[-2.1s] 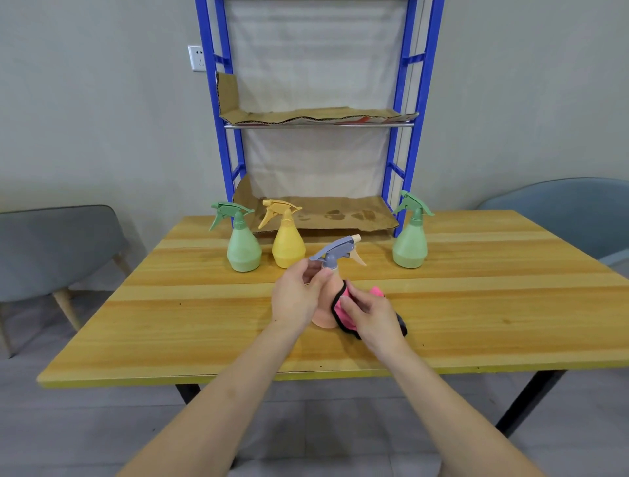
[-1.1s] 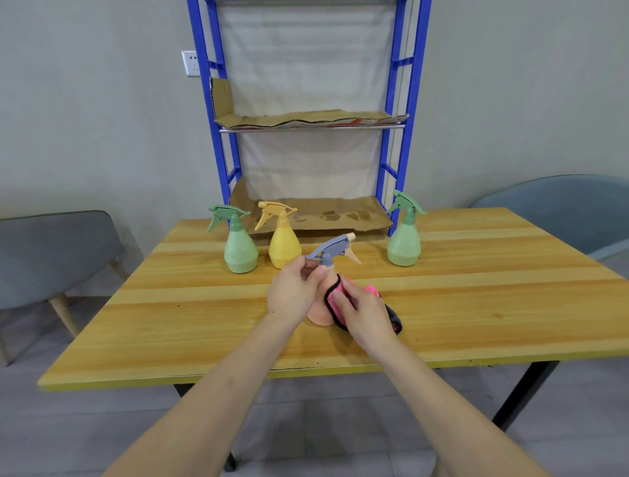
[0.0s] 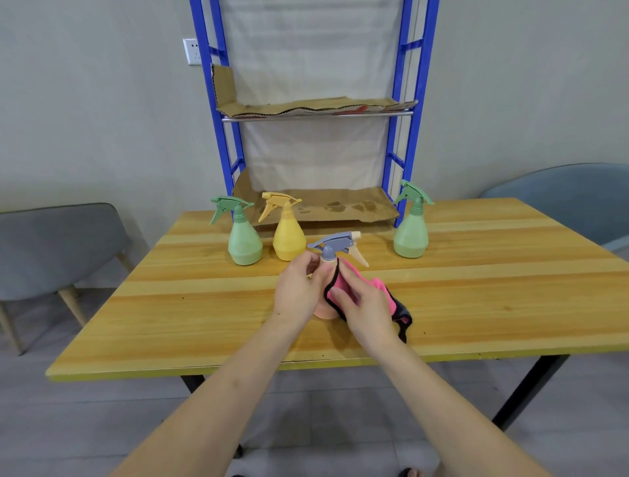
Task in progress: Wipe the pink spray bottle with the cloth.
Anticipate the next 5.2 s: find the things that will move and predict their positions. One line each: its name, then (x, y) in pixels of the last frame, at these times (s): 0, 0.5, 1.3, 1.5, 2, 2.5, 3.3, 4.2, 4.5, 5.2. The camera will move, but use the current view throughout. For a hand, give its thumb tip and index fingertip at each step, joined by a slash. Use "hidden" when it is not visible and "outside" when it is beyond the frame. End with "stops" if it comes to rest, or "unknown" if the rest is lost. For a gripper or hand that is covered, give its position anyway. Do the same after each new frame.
left hand: (327, 264)/(325, 264) (325, 272)/(320, 262) (320, 279)/(317, 262) (317, 278)/(314, 261) (320, 280)/(315, 262) (317, 277)/(322, 261) (316, 284)/(316, 265) (317, 280)/(315, 265) (319, 285)/(314, 263) (317, 288)/(316, 270)
right hand: (334, 290)/(340, 260) (339, 292)/(341, 262) (337, 283)/(331, 270) (344, 292)/(342, 274) (337, 284)/(335, 263) (332, 279)/(329, 258) (337, 295)/(342, 269) (331, 284)/(335, 257) (338, 296)/(342, 270) (339, 294)/(339, 268)

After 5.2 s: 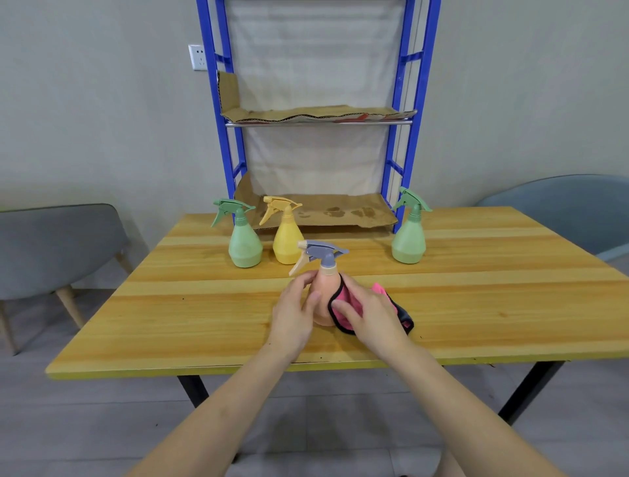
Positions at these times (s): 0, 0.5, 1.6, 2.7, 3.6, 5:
pink spray bottle: (326, 288) (326, 289) (324, 289) (320, 285) (326, 259) (338, 258)
pink and black cloth: (374, 304) (375, 304) (382, 304) (379, 308) (362, 284) (367, 282)
left hand: (316, 291)/(316, 273) (320, 286)/(314, 271) (320, 276)/(317, 265) (318, 273)/(314, 261) (306, 237)/(322, 237) (334, 236)/(342, 242)
right hand: (337, 297)/(338, 271) (339, 299)/(342, 280) (336, 288)/(338, 275) (322, 305)/(334, 267) (346, 276)/(353, 250) (339, 256)/(335, 238)

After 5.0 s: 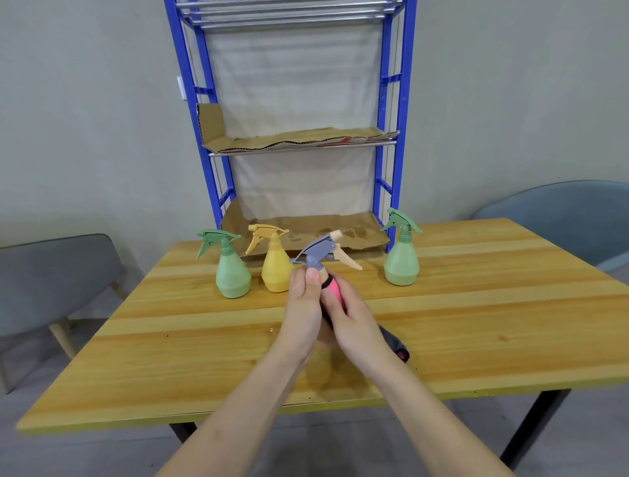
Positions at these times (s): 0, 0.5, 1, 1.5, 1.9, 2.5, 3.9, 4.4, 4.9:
pink spray bottle: (322, 291) (319, 292) (322, 282) (327, 282) (334, 274) (322, 277) (330, 278) (336, 278) (327, 283)
pink and black cloth: (354, 315) (374, 334) (346, 333) (344, 334) (346, 311) (340, 299) (344, 302) (345, 336) (366, 313)
left hand: (317, 268)/(327, 272) (299, 266)/(319, 268) (293, 246)/(320, 248) (301, 241)/(328, 245) (321, 246)/(319, 242) (304, 244)/(321, 252) (319, 248)/(331, 259) (317, 242)/(326, 252) (324, 255)/(319, 271)
right hand: (323, 289)/(319, 269) (336, 305)/(328, 283) (345, 284)/(331, 281) (350, 283)/(334, 278) (350, 288)/(357, 265) (332, 291)/(339, 268) (340, 302)/(347, 271) (359, 291)/(335, 288) (388, 269)/(380, 269)

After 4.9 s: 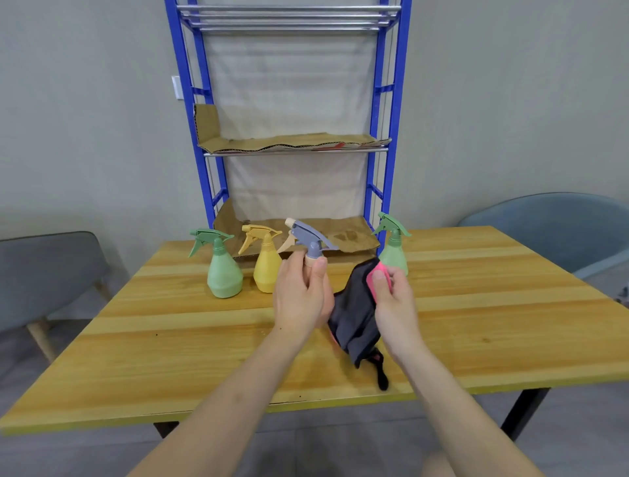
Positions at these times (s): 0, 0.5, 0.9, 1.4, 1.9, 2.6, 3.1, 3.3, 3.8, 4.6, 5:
pink spray bottle: (319, 283) (318, 313) (308, 320) (301, 325) (297, 325) (293, 325) (298, 326) (300, 328) (317, 321) (359, 267) (363, 251)
pink and black cloth: (357, 313) (353, 311) (352, 304) (348, 327) (346, 327) (325, 299) (345, 323) (347, 322) (361, 321) (401, 311) (395, 312)
left hand: (317, 256)/(311, 271) (324, 295)/(317, 298) (302, 304)/(299, 293) (288, 264)/(293, 262) (287, 264)/(292, 262) (290, 271)/(295, 272) (290, 270)/(294, 272) (288, 269)/(294, 270) (326, 326)/(303, 308) (354, 282)/(339, 267) (358, 266)/(345, 254)
right hand: (378, 271)/(370, 270) (349, 261)/(339, 261) (350, 250)/(338, 249) (310, 274)/(305, 279) (319, 276)/(309, 273) (306, 278)/(306, 275) (325, 278)/(313, 269) (335, 279)/(325, 278) (374, 286)/(365, 288) (414, 255)/(408, 256) (398, 258)/(396, 255)

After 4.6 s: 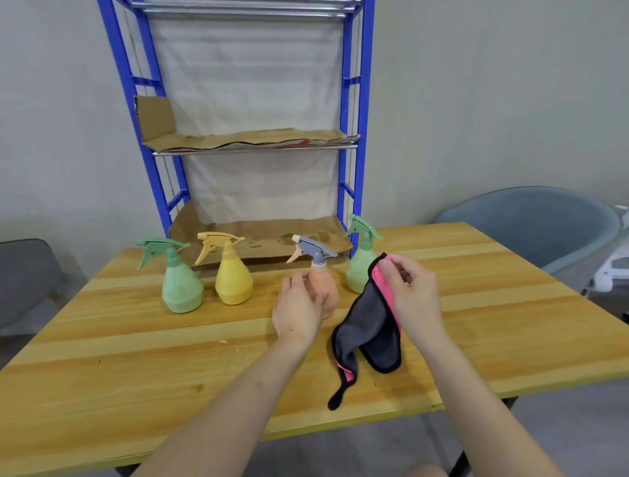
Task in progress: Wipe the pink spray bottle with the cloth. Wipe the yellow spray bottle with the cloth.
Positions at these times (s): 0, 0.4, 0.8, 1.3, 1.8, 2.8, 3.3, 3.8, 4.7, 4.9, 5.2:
pink spray bottle: (321, 281) (328, 259) (289, 255) stops
pink and black cloth: (371, 325) (365, 324) (332, 321) (292, 310) (301, 314) (298, 339) (307, 331) (297, 335) (302, 317) (303, 326) (298, 339)
yellow spray bottle: (232, 273) (232, 273) (232, 273) (233, 272) (237, 302) (271, 338) (272, 339) (270, 341) (272, 343) stops
left hand: (324, 290)/(308, 275) (329, 272)/(315, 259) (265, 259)/(263, 255) (208, 236)/(206, 232) (216, 253)/(219, 251) (240, 288)/(241, 285) (240, 287)/(241, 287) (239, 288)/(240, 287) (238, 291)/(240, 291) stops
right hand: (384, 262)/(377, 264) (368, 265)/(366, 263) (320, 258)/(319, 256) (278, 251)/(275, 249) (299, 251)/(293, 250) (247, 277)/(247, 286) (283, 287)/(295, 298) (256, 283)/(267, 294) (289, 250)/(282, 267) (278, 257)/(271, 269) (262, 300)/(258, 289)

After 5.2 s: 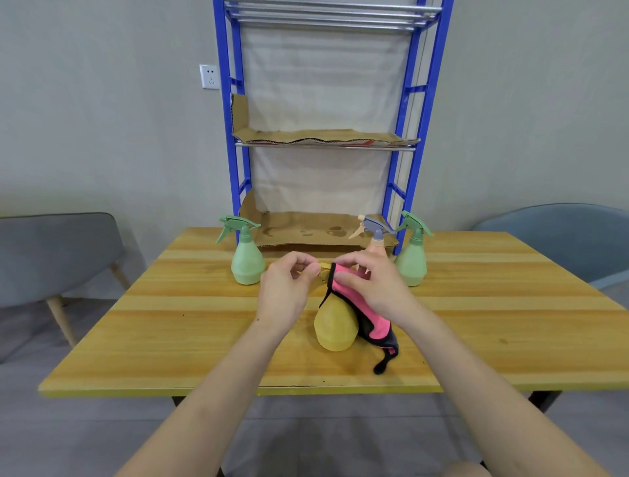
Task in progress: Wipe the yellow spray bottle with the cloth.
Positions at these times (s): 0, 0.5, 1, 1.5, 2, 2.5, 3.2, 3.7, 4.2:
pink and black cloth: (364, 309) (360, 311) (349, 304) (355, 310) (354, 311) (365, 318) (365, 316) (367, 318) (361, 317)
right hand: (335, 273)/(331, 264) (331, 281)/(323, 260) (324, 280)/(323, 268) (329, 281)/(324, 269) (334, 271)/(331, 283) (346, 278)/(329, 265) (333, 285)/(332, 274) stops

